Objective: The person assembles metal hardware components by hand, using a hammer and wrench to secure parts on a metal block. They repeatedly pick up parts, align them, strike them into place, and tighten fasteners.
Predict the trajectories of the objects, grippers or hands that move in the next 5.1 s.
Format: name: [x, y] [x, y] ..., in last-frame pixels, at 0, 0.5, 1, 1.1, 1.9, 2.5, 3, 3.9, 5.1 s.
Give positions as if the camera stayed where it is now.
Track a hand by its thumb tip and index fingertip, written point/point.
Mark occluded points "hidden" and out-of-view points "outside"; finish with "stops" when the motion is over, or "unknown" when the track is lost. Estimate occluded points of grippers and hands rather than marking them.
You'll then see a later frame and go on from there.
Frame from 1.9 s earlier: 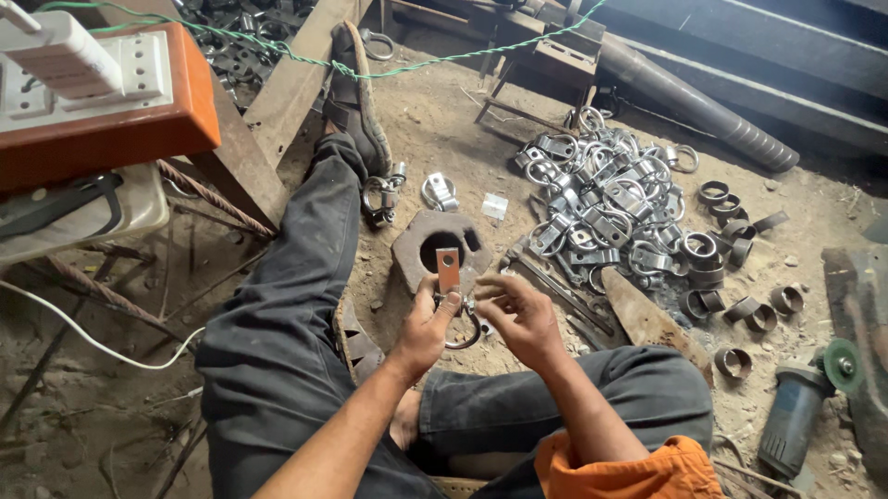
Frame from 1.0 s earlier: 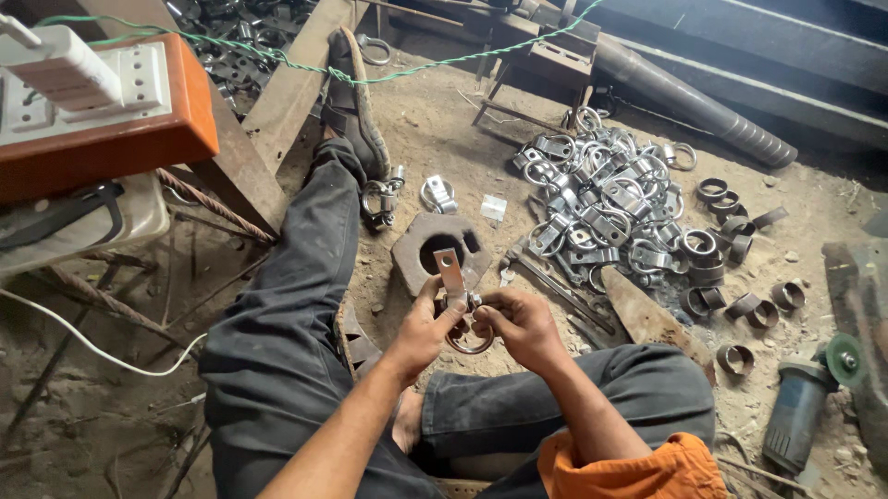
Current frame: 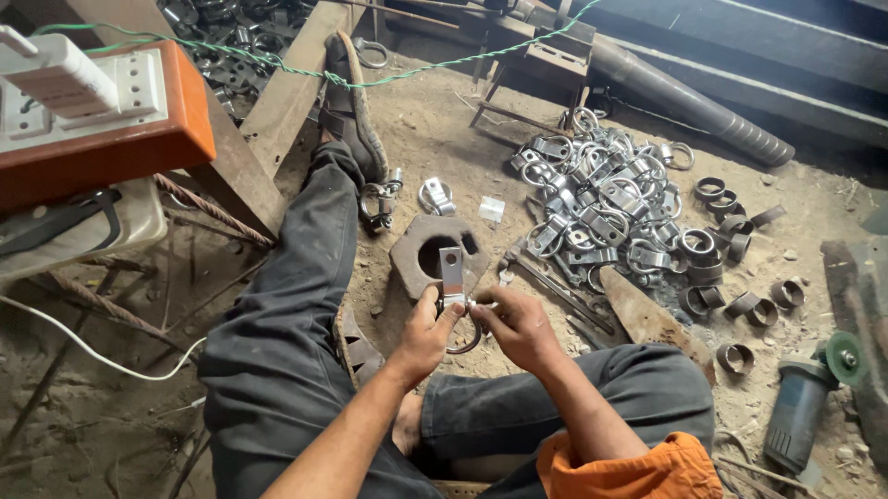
steel ring and bracket assembly: [455, 301] [456, 301] [456, 299] [452, 298] [439, 292] [433, 294] [426, 295] [450, 302] [445, 308]
shiny open-ended wrench: [504, 280] [504, 280] [504, 280] [504, 280] [489, 297] [468, 321] [477, 302] [483, 318] [488, 335]
left hand: [461, 302]/[459, 291] [461, 302]/[460, 289] [459, 300]/[453, 282] [456, 297]/[449, 279] [440, 291]/[447, 280] [431, 289]/[440, 280] [423, 289]/[432, 279] [434, 293]/[453, 296] [474, 340]/[458, 294]
right hand: [480, 302]/[477, 304] [475, 312]/[475, 302] [485, 302]/[484, 301] [496, 294]/[493, 291] [490, 343]/[484, 320] [498, 285]/[505, 268] [510, 294]/[511, 285] [503, 321]/[497, 322] [498, 322]/[494, 329]

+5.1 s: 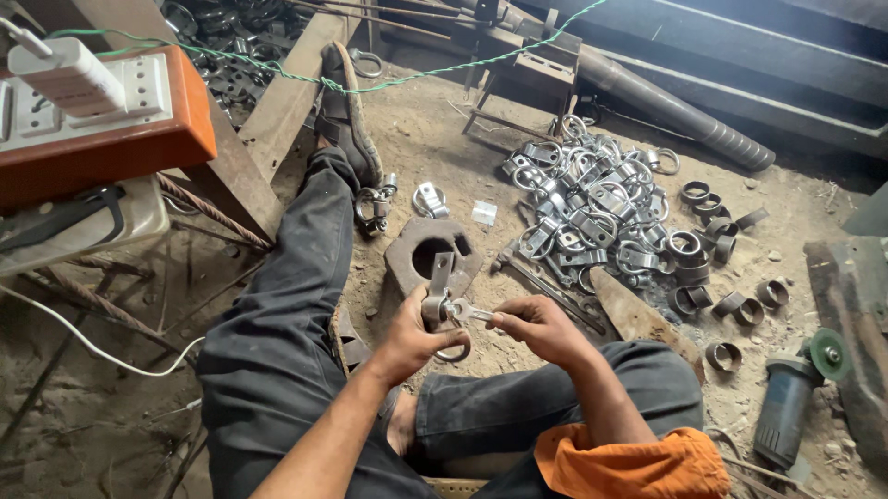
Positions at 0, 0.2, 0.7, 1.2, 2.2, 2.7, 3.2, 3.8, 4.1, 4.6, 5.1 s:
steel ring and bracket assembly: [441, 306] [432, 299] [416, 289] [426, 299] [423, 294] [420, 293] [426, 306] [442, 321] [423, 321] [430, 335] [435, 312]
shiny open-ended wrench: [481, 315] [475, 313] [451, 322] [482, 301] [456, 318] [452, 317] [462, 318] [511, 290] [552, 276] [544, 284] [514, 278]
left hand: [470, 337]/[454, 293] [466, 326]/[443, 289] [442, 302]/[412, 272] [454, 321]/[439, 283] [459, 326]/[434, 289] [451, 317]/[422, 283] [440, 327]/[437, 297] [433, 320]/[432, 310] [415, 308]/[416, 306] [418, 308]/[425, 308] [435, 309]/[435, 300]
right hand: [494, 320]/[490, 328] [487, 319]/[483, 333] [463, 330]/[452, 355] [490, 312]/[485, 317] [467, 323]/[482, 352] [465, 322]/[469, 355] [447, 346]/[449, 336] [500, 297]/[504, 288] [565, 294]/[563, 290] [563, 294]/[562, 296] [515, 290]/[510, 289]

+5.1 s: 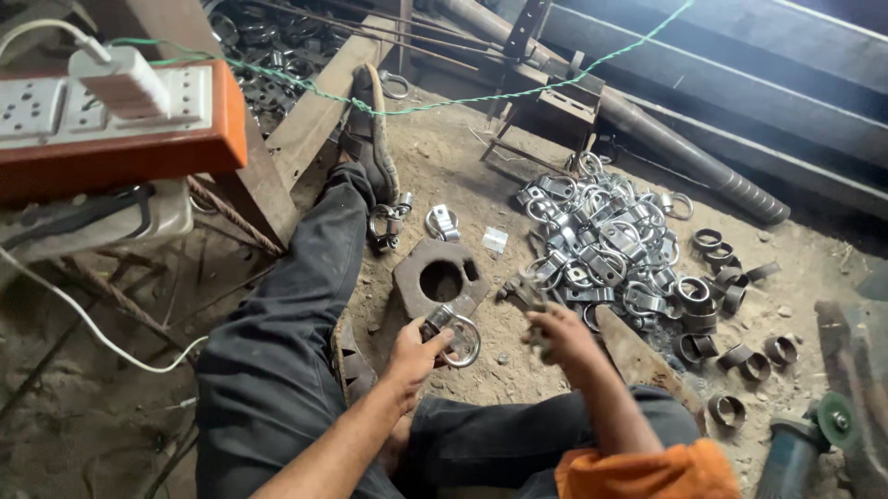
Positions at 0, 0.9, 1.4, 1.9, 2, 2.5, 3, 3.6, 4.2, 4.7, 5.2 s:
steel ring and bracket assembly: [451, 334] [475, 378] [418, 311] [413, 304] [411, 305] [420, 311] [418, 308] [416, 314] [430, 317] [445, 324] [446, 329]
shiny open-ended wrench: [531, 305] [505, 328] [469, 361] [448, 368] [447, 368] [447, 373] [442, 372] [458, 354] [468, 354] [476, 358] [475, 367]
dull steel double-ended wrench: hidden [489, 355] [452, 346] [440, 356] [439, 358] [434, 365] [435, 374] [436, 386] [438, 397] [445, 399] [445, 405]
left hand: [451, 331]/[451, 321] [473, 367]/[485, 365] [424, 311]/[421, 299] [413, 308]/[415, 292] [410, 308]/[414, 294] [415, 315]/[422, 302] [407, 310]/[419, 313] [404, 310]/[416, 299] [417, 311]/[432, 305] [436, 310]/[449, 312] [440, 314]/[454, 318]
right hand: [532, 317]/[527, 316] [497, 357]/[496, 350] [475, 371]/[466, 374] [449, 384]/[449, 371] [449, 386]/[448, 373] [445, 386]/[458, 385] [442, 389]/[454, 389] [453, 376]/[460, 370] [473, 363]/[473, 355] [481, 368]/[479, 354] [477, 375]/[478, 360]

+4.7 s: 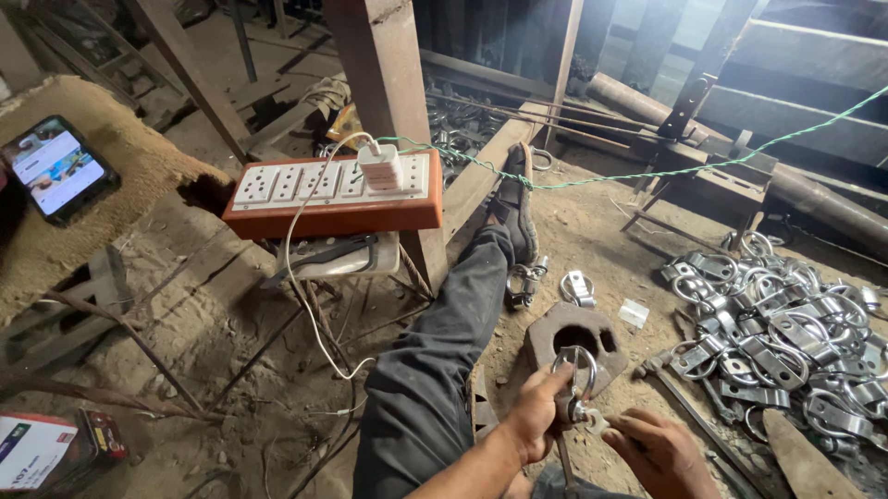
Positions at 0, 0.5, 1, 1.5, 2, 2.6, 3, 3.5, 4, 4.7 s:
steel ring and bracket assembly: [573, 381] [574, 385] [572, 387] [552, 369] [578, 379] [549, 371] [567, 387] [550, 374] [565, 382] [565, 385]
shiny open-ended wrench: [602, 424] [602, 429] [592, 429] [565, 419] [593, 426] [570, 421] [587, 430] [576, 423] [577, 427] [584, 426]
left hand: [566, 365]/[577, 371] [570, 369]/[582, 377] [566, 368]/[580, 380] [549, 354]/[551, 357] [566, 358]/[579, 376] [541, 356]/[551, 365] [559, 365]/[574, 381] [538, 354]/[552, 374] [551, 361]/[566, 380] [554, 360]/[572, 380]
right hand: [606, 435]/[605, 420] [604, 438]/[605, 423] [592, 436]/[598, 434] [571, 431]/[562, 451] [601, 442]/[604, 452] [574, 437]/[575, 469] [591, 439]/[606, 463] [580, 437]/[582, 471] [580, 434]/[588, 469] [590, 433]/[606, 455]

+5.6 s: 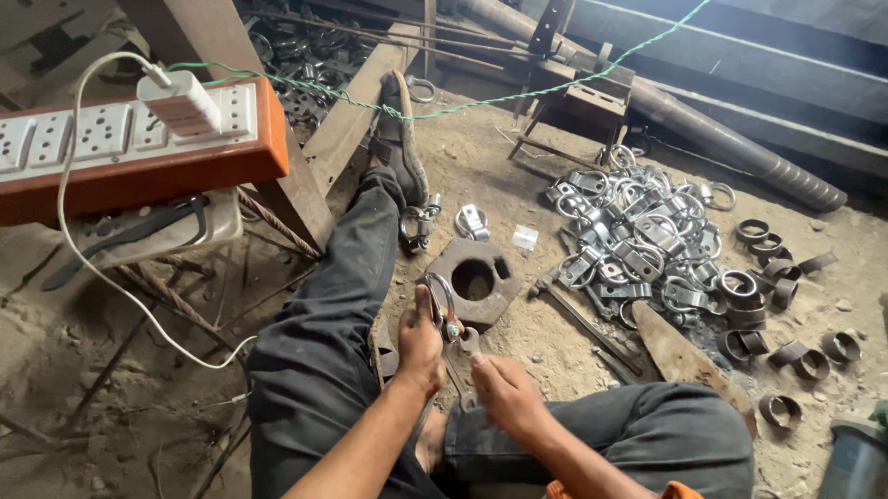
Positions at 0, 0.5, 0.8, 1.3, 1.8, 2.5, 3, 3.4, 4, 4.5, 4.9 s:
steel ring and bracket assembly: [443, 305] [460, 313] [449, 310] [460, 315] [451, 309] [460, 309] [445, 304] [459, 310] [444, 302] [469, 307] [482, 316]
shiny open-ended wrench: [472, 347] [474, 353] [463, 354] [480, 353] [464, 353] [475, 349] [477, 350] [475, 350] [483, 335] [525, 309] [523, 316]
dull steel double-ended wrench: [455, 380] [455, 387] [450, 376] [455, 389] [449, 380] [455, 385] [447, 381] [455, 385] [449, 381] [457, 378] [474, 385]
left hand: [420, 287]/[443, 303] [439, 292]/[463, 309] [426, 293]/[450, 305] [442, 291]/[465, 308] [426, 293]/[451, 303] [436, 290]/[461, 306] [423, 287]/[449, 298] [437, 289]/[463, 309] [417, 291]/[439, 295] [449, 296]/[463, 295] [461, 304]/[476, 315]
right hand: [478, 354]/[486, 386] [480, 358]/[494, 388] [465, 366]/[466, 396] [485, 358]/[504, 375] [466, 364]/[465, 396] [479, 352]/[491, 382] [479, 358]/[491, 387] [479, 355]/[493, 386] [480, 347]/[485, 364] [492, 330]/[500, 308] [490, 334]/[493, 323]

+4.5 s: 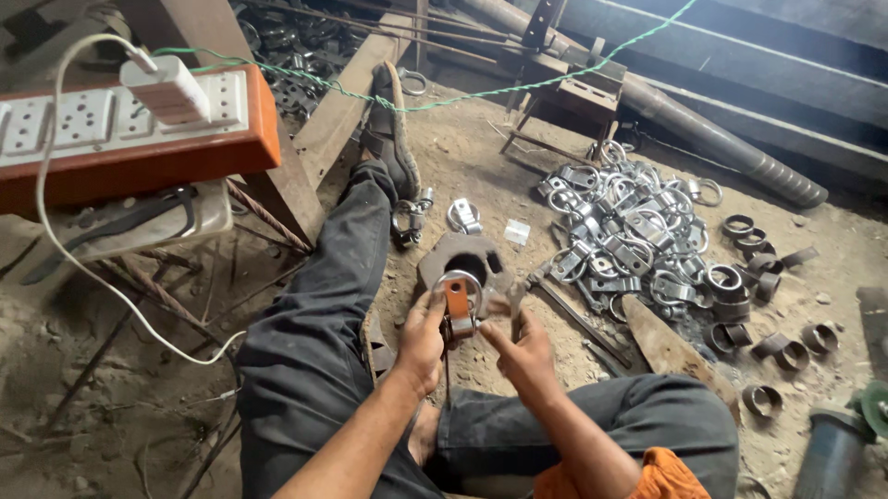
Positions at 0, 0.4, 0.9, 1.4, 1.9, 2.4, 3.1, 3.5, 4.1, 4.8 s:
steel ring and bracket assembly: [459, 304] [472, 312] [487, 318] [520, 302] [526, 301] [528, 300] [537, 301] [475, 325] [488, 343] [441, 317]
shiny open-ended wrench: [515, 305] [514, 311] [526, 312] [569, 295] [557, 301] [584, 285] [578, 285] [520, 315] [528, 304] [502, 308]
dull steel double-ended wrench: [447, 374] [464, 381] [486, 391] [487, 329] [484, 330] [484, 325] [457, 344] [468, 387] stops
left hand: [438, 292]/[453, 291] [451, 300]/[466, 311] [483, 321]/[485, 321] [484, 335]/[487, 328] [487, 347]/[485, 332] [481, 339]/[482, 333] [477, 338]/[475, 343] [466, 316]/[483, 316] [472, 319]/[495, 319] [427, 286]/[443, 303]
right hand: [482, 326]/[490, 304] [480, 330]/[484, 320] [500, 325]/[498, 318] [535, 296]/[537, 292] [527, 304]/[528, 298] [549, 287]/[549, 284] [545, 294]/[540, 292] [491, 330]/[491, 323] [493, 316]/[501, 303] [509, 308]/[489, 321]

